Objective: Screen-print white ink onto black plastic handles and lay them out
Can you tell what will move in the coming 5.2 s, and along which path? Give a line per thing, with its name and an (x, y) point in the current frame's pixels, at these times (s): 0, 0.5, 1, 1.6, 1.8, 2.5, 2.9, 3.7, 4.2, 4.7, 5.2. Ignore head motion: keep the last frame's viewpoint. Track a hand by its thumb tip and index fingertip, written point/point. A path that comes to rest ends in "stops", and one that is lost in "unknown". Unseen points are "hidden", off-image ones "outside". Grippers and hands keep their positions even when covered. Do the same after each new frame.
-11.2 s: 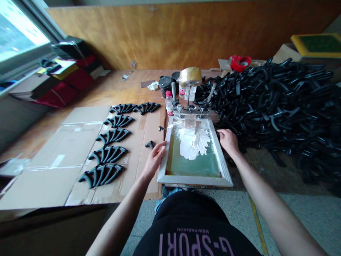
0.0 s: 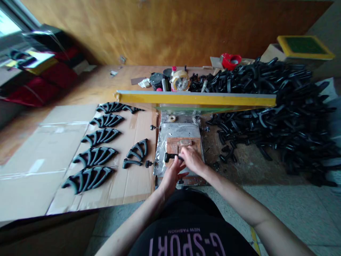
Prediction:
black plastic handle: (145, 146) (145, 146) (145, 146) (140, 143) (140, 142) (144, 120) (147, 114) (149, 117) stops
black plastic handle: (141, 149) (141, 149) (141, 149) (136, 147) (136, 147) (139, 122) (143, 115) stops
black plastic handle: (136, 154) (136, 154) (136, 154) (129, 153) (129, 153) (133, 126) (137, 117) stops
black plastic handle: (132, 162) (132, 162) (132, 162) (126, 159) (126, 160) (127, 130) (131, 119) (129, 119) (128, 118) (141, 135) (143, 136)
black plastic handle: (172, 156) (125, 176) (126, 168) (122, 168) (123, 168) (123, 136) (125, 122) (123, 122) (122, 122) (128, 118) (127, 118)
left hand: (178, 156)/(183, 159) (130, 167)/(138, 172) (135, 165)/(138, 170) (136, 164)/(135, 163) (136, 164)/(136, 163) (133, 135)/(133, 135) (132, 123)/(134, 124) (130, 124)/(133, 124) (130, 124)/(132, 123) (133, 122)/(134, 120) (132, 122)/(133, 119)
right hand: (180, 154)/(181, 156) (218, 139)/(219, 140) (192, 147)/(187, 144) (141, 157)/(138, 154) (136, 157)/(137, 152) (136, 130)/(140, 129) (138, 121)/(142, 120) (131, 121)/(132, 122) (127, 118)/(129, 118) (143, 138)/(142, 139) (144, 142)/(143, 139)

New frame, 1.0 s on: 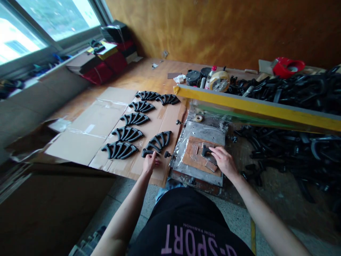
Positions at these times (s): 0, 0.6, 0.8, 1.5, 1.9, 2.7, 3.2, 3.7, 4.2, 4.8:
black plastic handle: (168, 137) (166, 134) (166, 133) (173, 114) (176, 109) stops
black plastic handle: (164, 139) (161, 136) (161, 136) (168, 115) (172, 109) stops
black plastic handle: (159, 142) (156, 140) (155, 140) (163, 117) (167, 110) stops
black plastic handle: (155, 146) (151, 144) (150, 145) (156, 119) (161, 110) (160, 109) (159, 109) (166, 126) (168, 128) (168, 129)
black plastic handle: (149, 152) (146, 151) (146, 151) (152, 123) (156, 111) (154, 111) (153, 111) (159, 108) (159, 108) hidden
black plastic handle: (208, 151) (207, 152) (207, 152) (207, 152) (207, 152) (207, 152) (207, 152) (207, 152) (207, 152) (198, 149)
left hand: (155, 152)/(157, 157) (157, 151)/(156, 150) (157, 151)/(157, 150) (160, 125)/(160, 125) (161, 114)/(162, 115) (160, 114)/(162, 115) (160, 114)/(161, 114) (163, 113)/(163, 111) (162, 112)/(163, 111) (156, 90)/(164, 91)
right hand: (214, 153)/(210, 149) (163, 146)/(161, 143) (159, 145)/(160, 141) (163, 121)/(167, 120) (167, 113)/(170, 113) (161, 112)/(161, 113) (159, 108)/(160, 109) (167, 130)/(166, 130) (167, 133)/(167, 130) (192, 141)/(190, 141)

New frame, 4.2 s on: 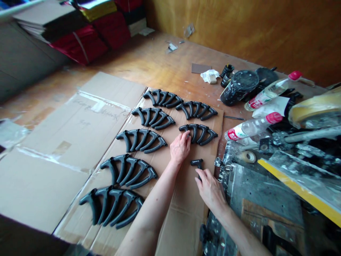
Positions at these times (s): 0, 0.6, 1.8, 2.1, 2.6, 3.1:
screen-printing frame with yellow edge: (304, 183) (304, 183) outside outside hidden outside
black plastic handle: (186, 129) hidden (226, 171) stops
black plastic handle: (280, 242) (270, 241) hidden hidden hidden hidden
left hand: (190, 137)/(189, 132) (271, 168)/(261, 148) (250, 249)/(232, 214) outside/(235, 216) unknown
right hand: (198, 177)/(196, 169) (275, 243)/(263, 230) outside outside outside (294, 255)/(295, 254)

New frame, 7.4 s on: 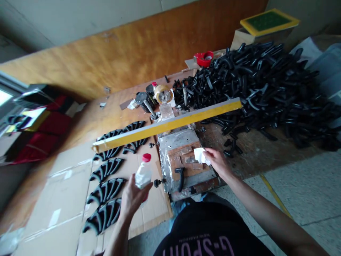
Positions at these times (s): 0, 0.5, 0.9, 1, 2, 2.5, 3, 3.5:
clear plastic bottle with red cap: hidden (188, 174) (193, 173) (191, 171) (132, 153) (141, 110) (148, 117) hidden
white cloth: (201, 156) (205, 165) (208, 162) (208, 163) (194, 162) (202, 173) (197, 161) (175, 173)
right hand: (202, 152)/(200, 151) (204, 162)/(199, 160) (208, 160)/(204, 159) (208, 160)/(203, 159) (197, 156)/(198, 155) (204, 162)/(206, 162) (196, 159)/(195, 158) (177, 172)/(170, 171)

